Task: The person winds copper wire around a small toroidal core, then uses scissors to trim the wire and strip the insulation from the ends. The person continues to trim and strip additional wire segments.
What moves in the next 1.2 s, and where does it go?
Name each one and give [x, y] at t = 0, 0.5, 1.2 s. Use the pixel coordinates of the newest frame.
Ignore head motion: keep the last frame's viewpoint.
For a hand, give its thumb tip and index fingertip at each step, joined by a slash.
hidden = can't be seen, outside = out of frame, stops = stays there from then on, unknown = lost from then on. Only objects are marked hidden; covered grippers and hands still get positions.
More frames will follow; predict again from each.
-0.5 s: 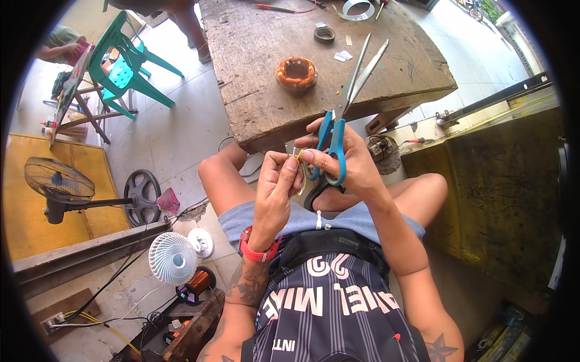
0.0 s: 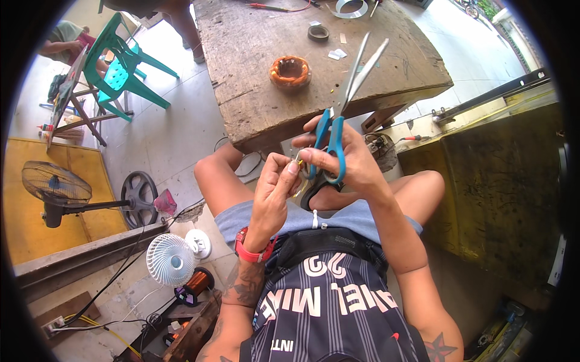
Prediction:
blue-handled scissors: [338, 116] [418, 56] [408, 55]
bundle of yellow and white wires: [298, 168] [282, 160] [292, 132]
left hand: [292, 162]/[295, 168] [273, 152]/[281, 155] [287, 130]/[298, 129]
right hand: [306, 150]/[309, 125] [401, 85]/[416, 71] [367, 98]/[363, 96]

